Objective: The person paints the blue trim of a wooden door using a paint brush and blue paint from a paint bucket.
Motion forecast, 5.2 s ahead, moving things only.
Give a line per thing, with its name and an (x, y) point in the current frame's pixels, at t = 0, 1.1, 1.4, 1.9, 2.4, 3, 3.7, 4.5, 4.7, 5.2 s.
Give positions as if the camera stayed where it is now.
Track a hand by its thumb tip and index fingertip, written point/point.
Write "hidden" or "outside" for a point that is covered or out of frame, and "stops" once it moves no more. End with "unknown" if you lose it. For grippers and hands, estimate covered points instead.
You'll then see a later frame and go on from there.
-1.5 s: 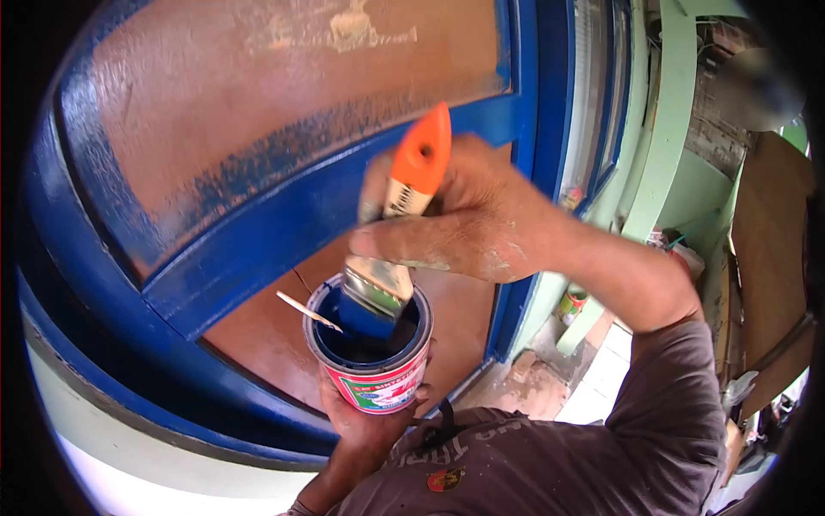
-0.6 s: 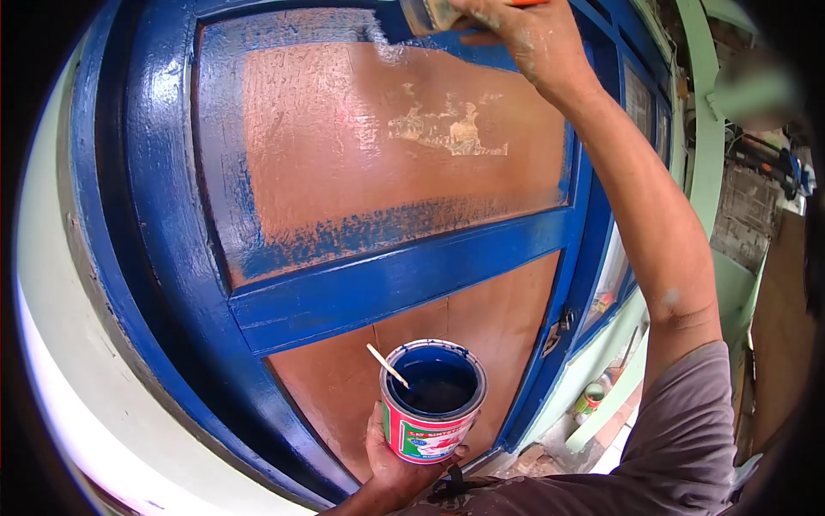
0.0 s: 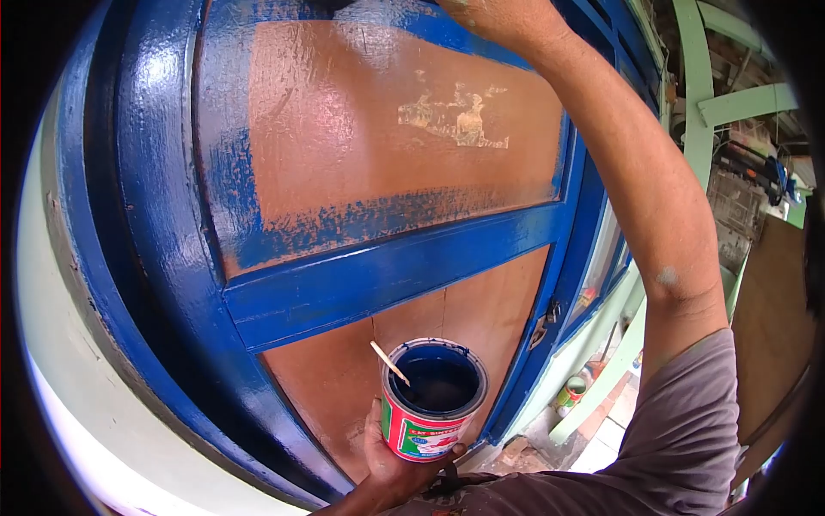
orange-handled paint brush: (367, 3) (434, 17) outside outside outside outside outside outside outside outside
red and green can of blue paint with stir stick: (432, 397) (416, 401) (415, 397) (411, 400) (403, 404) (407, 410) (408, 408) (407, 404) (401, 402) (408, 401)
left hand: (374, 399)/(436, 389) (357, 403)/(417, 395) (359, 397)/(420, 387) (346, 404)/(407, 395) (341, 410)/(398, 403) (339, 416)/(397, 408) (341, 411)/(396, 404) (343, 408)/(404, 400) (339, 410)/(395, 398) (348, 407)/(405, 396)
right hand: outside (431, 28)/(424, 11) (373, 14)/outside outside outside outside outside outside outside outside

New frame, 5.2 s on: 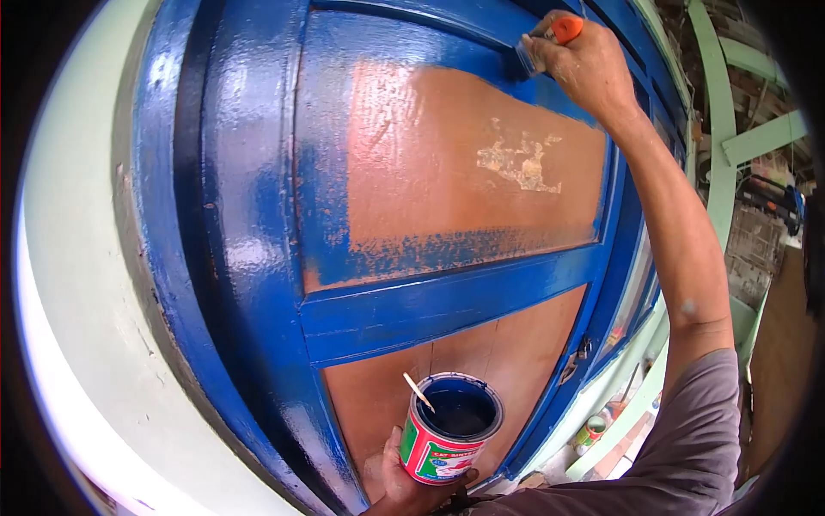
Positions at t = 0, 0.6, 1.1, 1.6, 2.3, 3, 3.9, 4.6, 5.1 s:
orange-handled paint brush: (541, 45) (479, 62) (399, 93) (394, 156) (379, 229) (343, 262) (389, 205) (344, 237) (472, 250)
right hand: (521, 42)/(530, 42) (371, 29)/(381, 38) (388, 89)/(395, 83) (373, 158)/(381, 163) (367, 236)/(369, 223) (357, 276)/(343, 257) (388, 198)/(398, 183) (333, 212)/(340, 208) (473, 257)/(469, 253)

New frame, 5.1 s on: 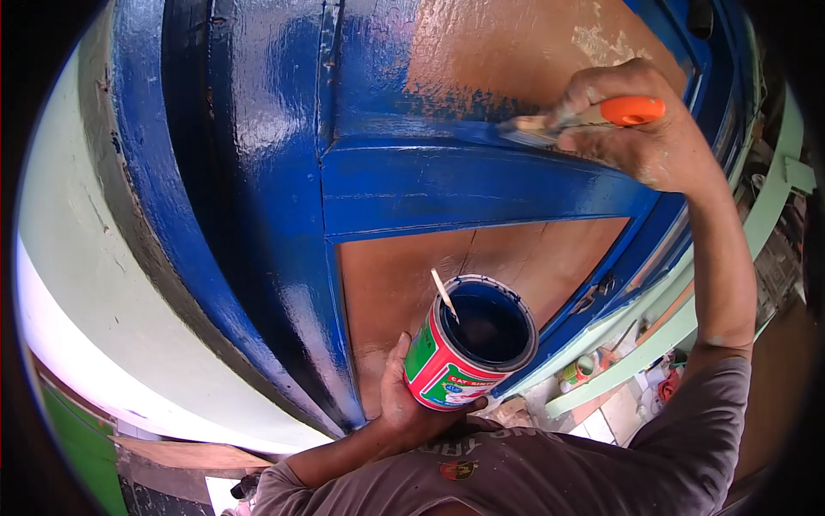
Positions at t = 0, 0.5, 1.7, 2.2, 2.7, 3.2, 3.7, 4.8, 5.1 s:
orange-handled paint brush: (567, 123) (527, 108) (587, 261) (557, 251) (552, 281) (585, 240) (620, 161) (627, 180) (682, 194)
red and green can of blue paint with stir stick: (470, 342) (471, 341) (465, 340) (464, 336) (475, 330) (496, 308) (490, 340) (493, 351) (528, 349)
left hand: (397, 331)/(464, 335) (404, 332)/(470, 331) (417, 331)/(465, 328) (413, 327)/(464, 320) (443, 319)/(487, 324) (453, 297)/(513, 304) (448, 326)/(504, 327) (458, 337)/(509, 344) (496, 338)/(538, 341)
right hand: (567, 132)/(562, 126) (521, 141)/(512, 125) (629, 231)/(628, 206) (568, 253)/(573, 230) (558, 263)/(555, 260) (619, 236)/(597, 227) (633, 171)/(628, 152) (620, 190)/(622, 178) (678, 195)/(679, 187)

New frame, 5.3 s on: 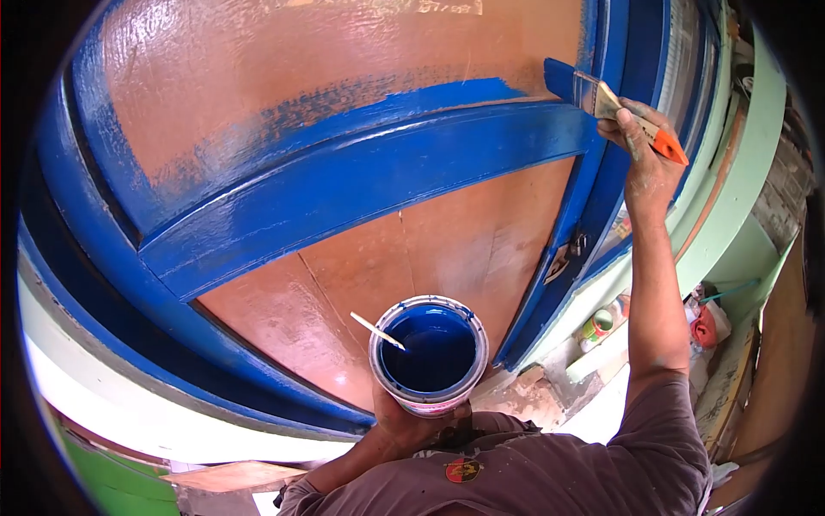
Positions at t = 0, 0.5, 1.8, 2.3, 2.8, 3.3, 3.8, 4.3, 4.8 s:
orange-handled paint brush: (616, 108) (505, 120) (622, 100) (576, 78) (536, 55) (601, 80) (377, 85) (316, 95) (630, 98)
red and green can of blue paint with stir stick: (428, 355) (376, 369) (463, 336) (445, 348) (450, 342) (480, 329) (456, 337) (451, 340) (480, 328)
left hand: (387, 346)/(456, 336) (328, 359)/(385, 351) (429, 327)/(500, 314) (471, 344)/(491, 325) (414, 342)/(469, 330) (433, 330)/(480, 316) (407, 337)/(451, 325) (415, 332)/(465, 325) (449, 318)/(509, 316)
right hand: (618, 111)/(620, 101) (492, 126)/(499, 105) (624, 114)/(618, 93) (592, 98)/(582, 84) (553, 81)/(541, 62) (594, 92)/(594, 76) (367, 131)/(344, 109) (351, 148)/(347, 112) (625, 111)/(618, 98)

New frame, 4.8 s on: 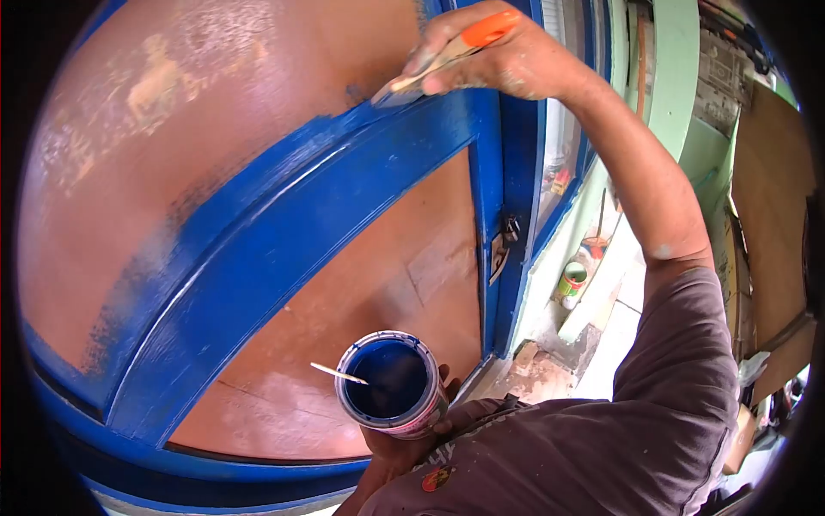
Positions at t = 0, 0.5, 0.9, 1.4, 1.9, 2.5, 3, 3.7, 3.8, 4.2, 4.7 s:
orange-handled paint brush: (436, 64) (472, 14) (432, 25) (450, 11) (450, 20) outside (445, 0) outside (465, 1) outside hidden
right hand: (435, 88)/(419, 75) (464, 28)/(469, 23) (431, 10)/(453, 18) (441, 14)/(438, 12) (432, 4)/(420, 4) outside outside outside outside unknown

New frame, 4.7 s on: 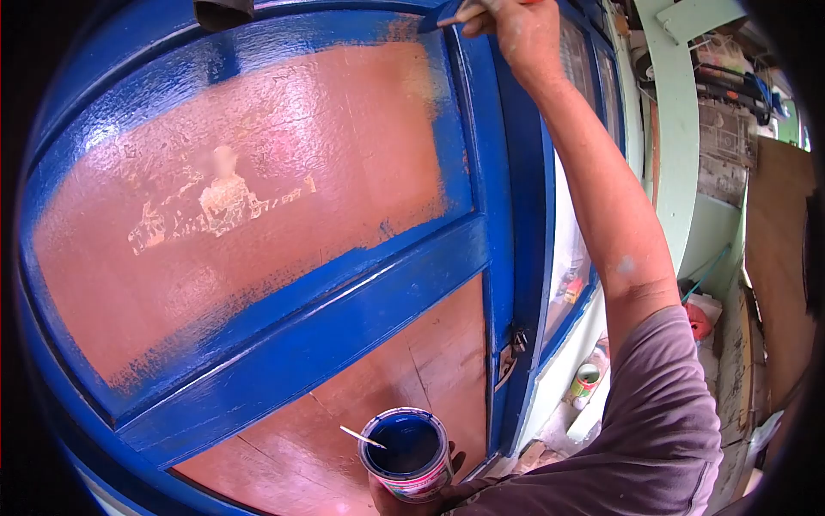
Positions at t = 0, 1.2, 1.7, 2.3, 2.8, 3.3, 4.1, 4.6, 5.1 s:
orange-handled paint brush: (470, 13) (452, 27) (477, 33) (455, 23) (468, 10) (498, 4) (500, 13) (499, 16) (453, 37)
right hand: outside (439, 32)/(439, 22) (459, 37)/(459, 29) (435, 18)/(434, 18) (461, 7)/(466, 14) outside (468, 12)/(468, 12) (471, 8)/(477, 8) (440, 42)/(439, 29)

